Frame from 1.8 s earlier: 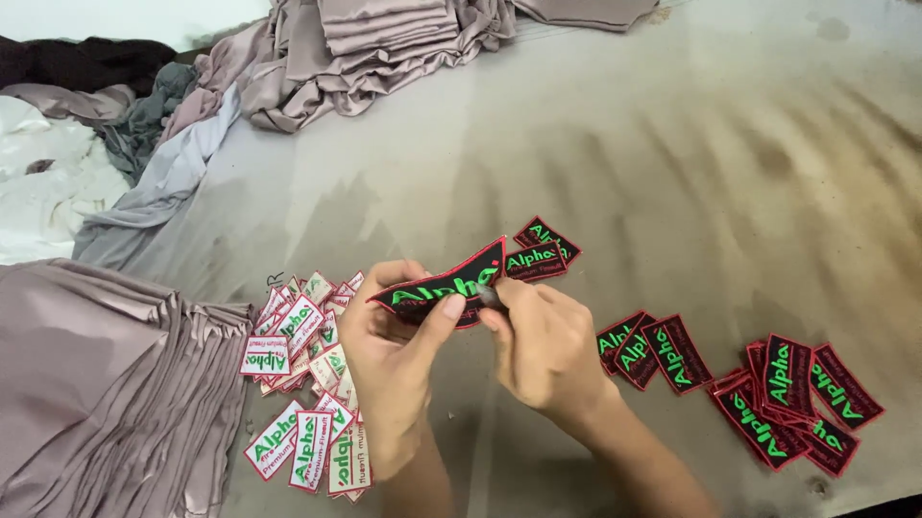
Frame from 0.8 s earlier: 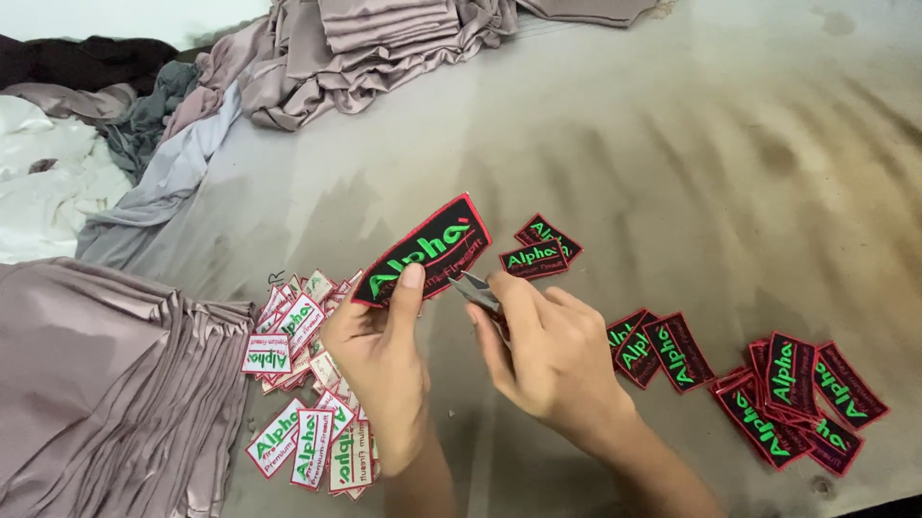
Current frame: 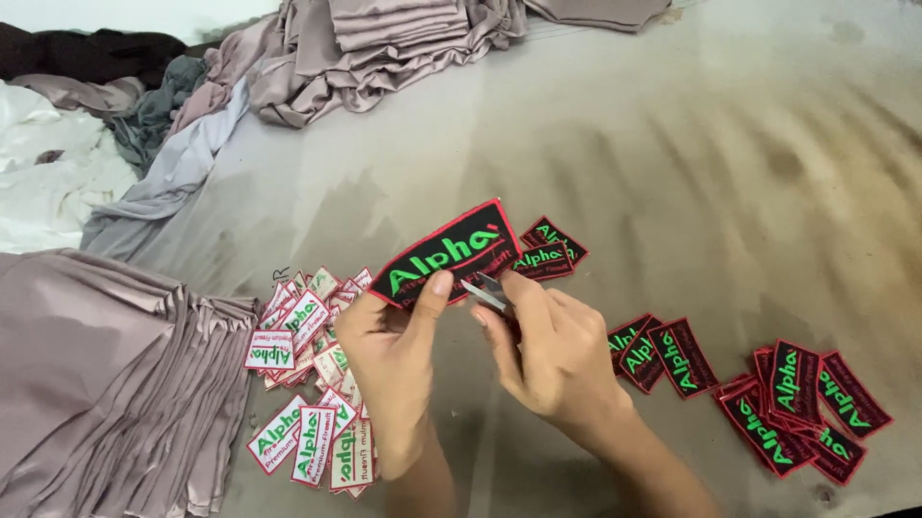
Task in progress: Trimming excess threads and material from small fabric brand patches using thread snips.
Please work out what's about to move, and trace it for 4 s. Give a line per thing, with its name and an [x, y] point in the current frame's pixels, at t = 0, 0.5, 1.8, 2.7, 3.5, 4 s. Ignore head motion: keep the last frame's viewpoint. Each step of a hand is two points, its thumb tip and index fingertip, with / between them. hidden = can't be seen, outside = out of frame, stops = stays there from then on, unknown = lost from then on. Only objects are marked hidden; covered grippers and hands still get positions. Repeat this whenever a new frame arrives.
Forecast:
black Alpha patch with red border: [445, 255] [446, 256] [433, 242] [432, 274] [413, 283] [401, 281]
metal thread snips: [491, 295] [491, 298] [496, 362] [532, 289] [507, 281] [499, 283]
left hand: [443, 273]/[443, 281] [440, 271]/[441, 267] [398, 268]/[424, 264] [477, 292]/[456, 282] [461, 292]/[410, 264] [454, 287]/[412, 277]
right hand: [486, 308]/[501, 287] [493, 313]/[490, 298] [456, 345]/[506, 352] [506, 290]/[524, 278] [507, 289]/[523, 282] [502, 290]/[519, 275]

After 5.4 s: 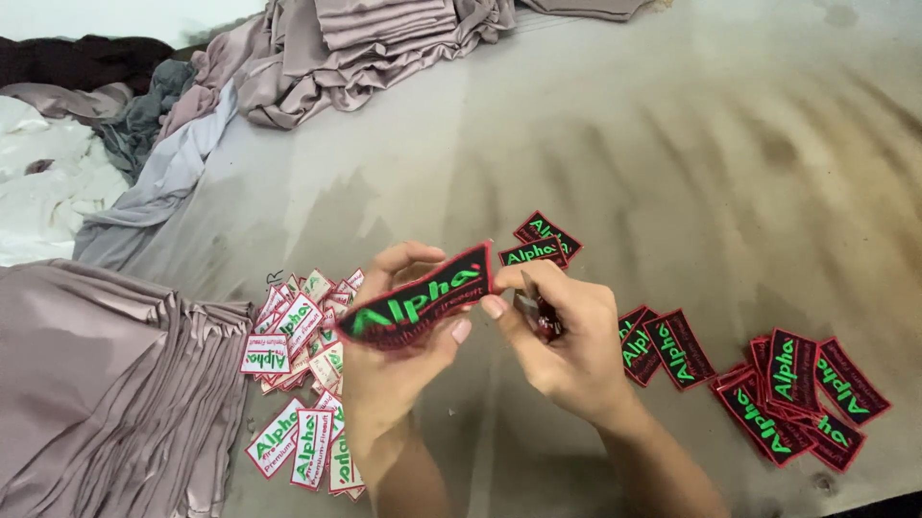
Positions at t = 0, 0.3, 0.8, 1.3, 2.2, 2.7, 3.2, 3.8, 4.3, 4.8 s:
black Alpha patch with red border: [419, 299] [410, 294] [438, 278] [459, 276] [420, 282] [406, 281] [391, 269] [410, 260] [379, 240] [387, 241]
metal thread snips: [539, 308] [541, 307] [544, 342] [557, 332] [501, 290] [521, 287] [508, 265] [491, 271] [492, 276] [460, 293]
left hand: [468, 318]/[439, 259] [452, 299]/[423, 265] [478, 285]/[462, 267] [495, 281]/[490, 283] [462, 284]/[435, 273] [447, 279]/[433, 273] [432, 281]/[417, 265] [438, 277]/[432, 275] [414, 270]/[391, 251] [420, 270]/[393, 250]
right hand: [491, 299]/[499, 299] [489, 302]/[496, 315] [499, 290]/[510, 283] [537, 279]/[539, 283] [514, 316]/[510, 301] [531, 308]/[520, 301] [514, 274]/[522, 263] [505, 287]/[508, 256] [496, 295]/[507, 267] [475, 310]/[472, 280]

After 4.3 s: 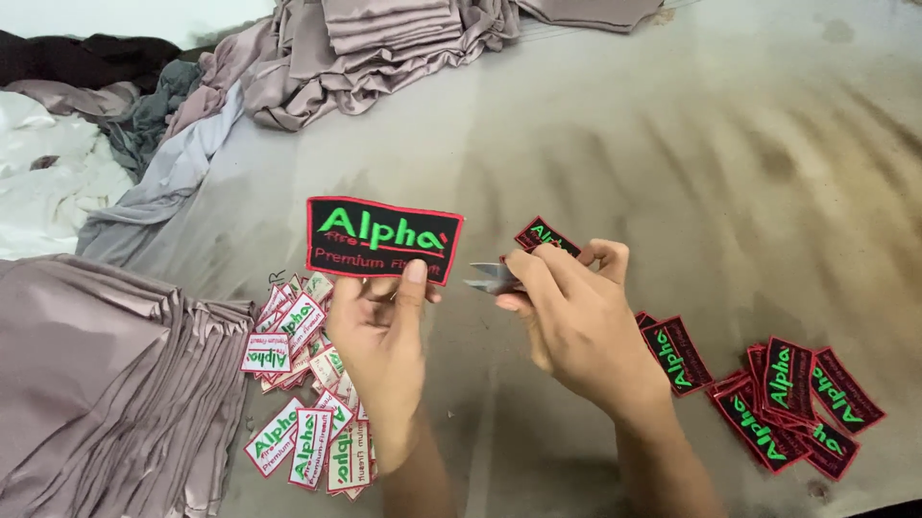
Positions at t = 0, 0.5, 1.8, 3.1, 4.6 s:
black Alpha patch with red border: [383, 240] [390, 242] [406, 240] [406, 257] [397, 255]
metal thread snips: [494, 278] [462, 294] [470, 297] [528, 258] [491, 278]
left hand: [417, 270]/[395, 252] [423, 271]/[397, 251] [435, 278]/[421, 252] [436, 279]/[438, 281] [429, 279]/[424, 300]
right hand: [497, 296]/[509, 269] [476, 311]/[474, 281] [481, 318]/[491, 293] [540, 273]/[536, 259] [499, 283]/[515, 269]

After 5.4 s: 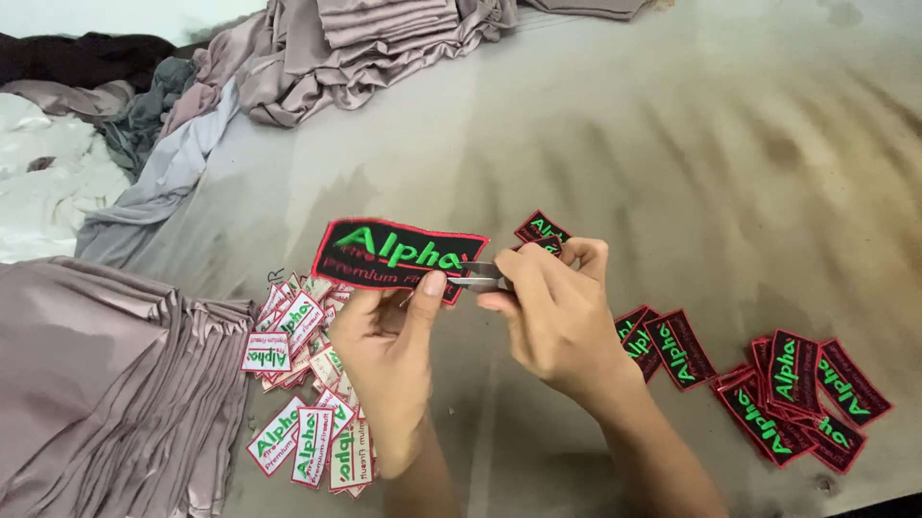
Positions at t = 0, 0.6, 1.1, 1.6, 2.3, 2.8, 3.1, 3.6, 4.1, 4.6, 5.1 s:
black Alpha patch with red border: [399, 259] [395, 257] [399, 261] [394, 265] [404, 275] [402, 270] [407, 267] [506, 236] [539, 246] stops
metal thread snips: [481, 276] [497, 267] [494, 267] [499, 275] [486, 276] [493, 272] [500, 265] [595, 229] [608, 240] [699, 301] [534, 272]
black Alpha patch with red border: [680, 348] [680, 348] [680, 348] [680, 348] [680, 348] [680, 348] [680, 348] [680, 337] [680, 331] [680, 327] [481, 293]
left hand: [435, 273]/[430, 271] [429, 272]/[430, 274] [435, 275]/[431, 278] [432, 277]/[429, 276] [445, 283]/[433, 283] [444, 276]/[438, 277] [447, 281]/[434, 265] [481, 255]/[503, 280] [489, 304]/[496, 305] [476, 334]/[483, 334] [468, 346]/[473, 328]
right hand: [491, 296]/[502, 277] [501, 282]/[516, 259] [496, 283]/[515, 260] [502, 291]/[494, 277] [502, 292]/[502, 275] [506, 291]/[505, 274] [506, 294]/[502, 271] [548, 230]/[544, 244] [603, 249]/[616, 252] [678, 317]/[696, 298] [504, 282]/[512, 273]

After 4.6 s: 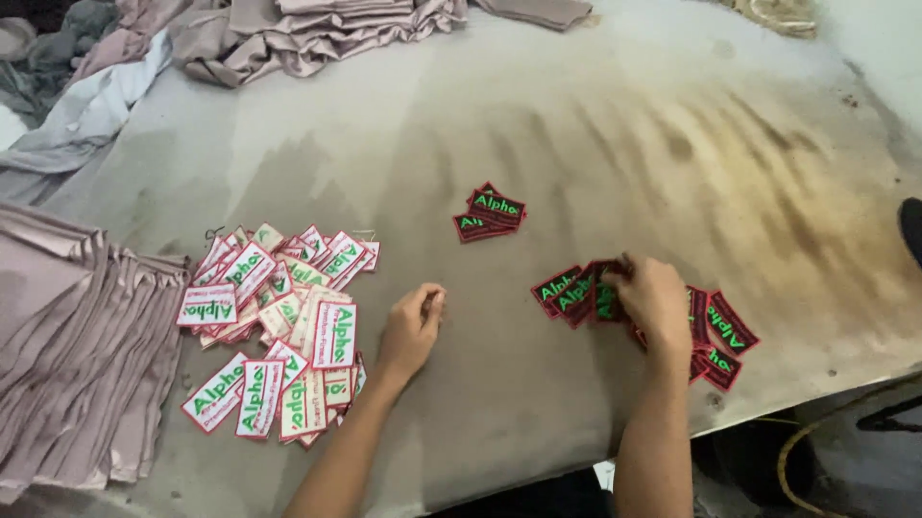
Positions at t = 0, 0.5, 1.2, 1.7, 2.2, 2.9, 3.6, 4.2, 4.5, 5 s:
metal thread snips: [625, 265] [490, 236] [453, 271] [450, 308] [470, 287] [433, 284] [435, 285] [426, 292] [436, 289] [440, 284]
black Alpha patch with red border: [609, 292] [440, 257] [422, 282] [430, 304] [434, 293] [425, 282] [423, 289] [420, 294] [419, 286] [422, 287]
left hand: [437, 293]/[442, 294] [431, 302]/[432, 290] [399, 285]/[414, 286] [421, 296]/[427, 292] [414, 296]/[421, 290] [404, 290]/[405, 280] [407, 291]/[409, 284] [407, 292]/[405, 286] stops
right hand: [609, 278]/[623, 264] [463, 245]/[470, 238] [439, 277]/[457, 253] [428, 296]/[430, 288] [453, 270]/[456, 272] [434, 296]/[440, 282] [441, 294]/[441, 290] [435, 297]/[436, 295] [433, 297]/[442, 285] [441, 291]/[448, 283]

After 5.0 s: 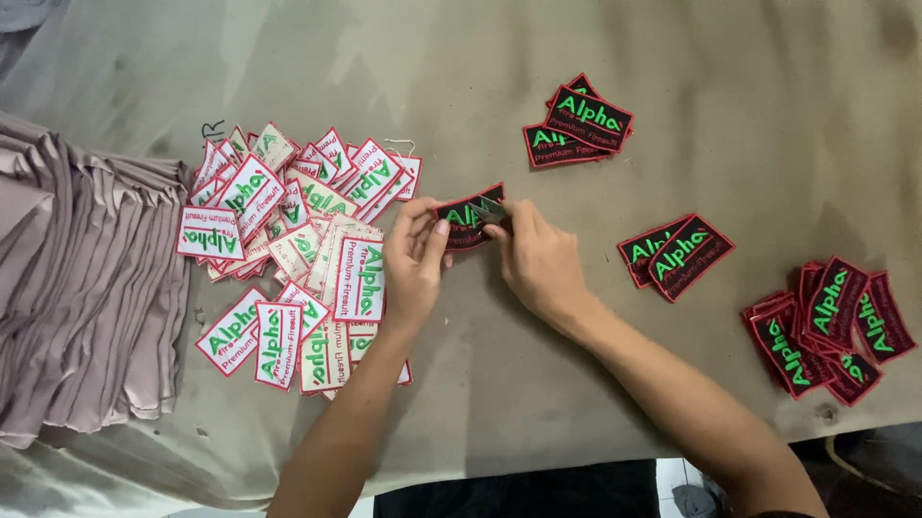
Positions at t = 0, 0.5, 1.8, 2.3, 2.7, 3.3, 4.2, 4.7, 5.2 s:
metal thread snips: [493, 213] [487, 217] [481, 222] [484, 219] [474, 229] [485, 225] [480, 230] stops
black Alpha patch with red border: [470, 217] [472, 220] [470, 239] [472, 225] [475, 208] [482, 206] [477, 206] [478, 202] [469, 206]
left hand: [443, 223]/[443, 209] [446, 224]/[442, 211] [448, 229]/[435, 206] [446, 223]/[435, 200] [441, 213]/[446, 203] [465, 233]/[463, 215] [460, 232]/[457, 212] [458, 229]/[446, 203] [460, 235]/[451, 213]
right hand: [493, 223]/[504, 213] [490, 232]/[497, 220] [487, 231]/[497, 231] [493, 227]/[499, 227] [486, 236]/[492, 228] [488, 235]/[498, 224] [483, 239]/[493, 231] [485, 240]/[498, 228] [482, 244]/[494, 238]

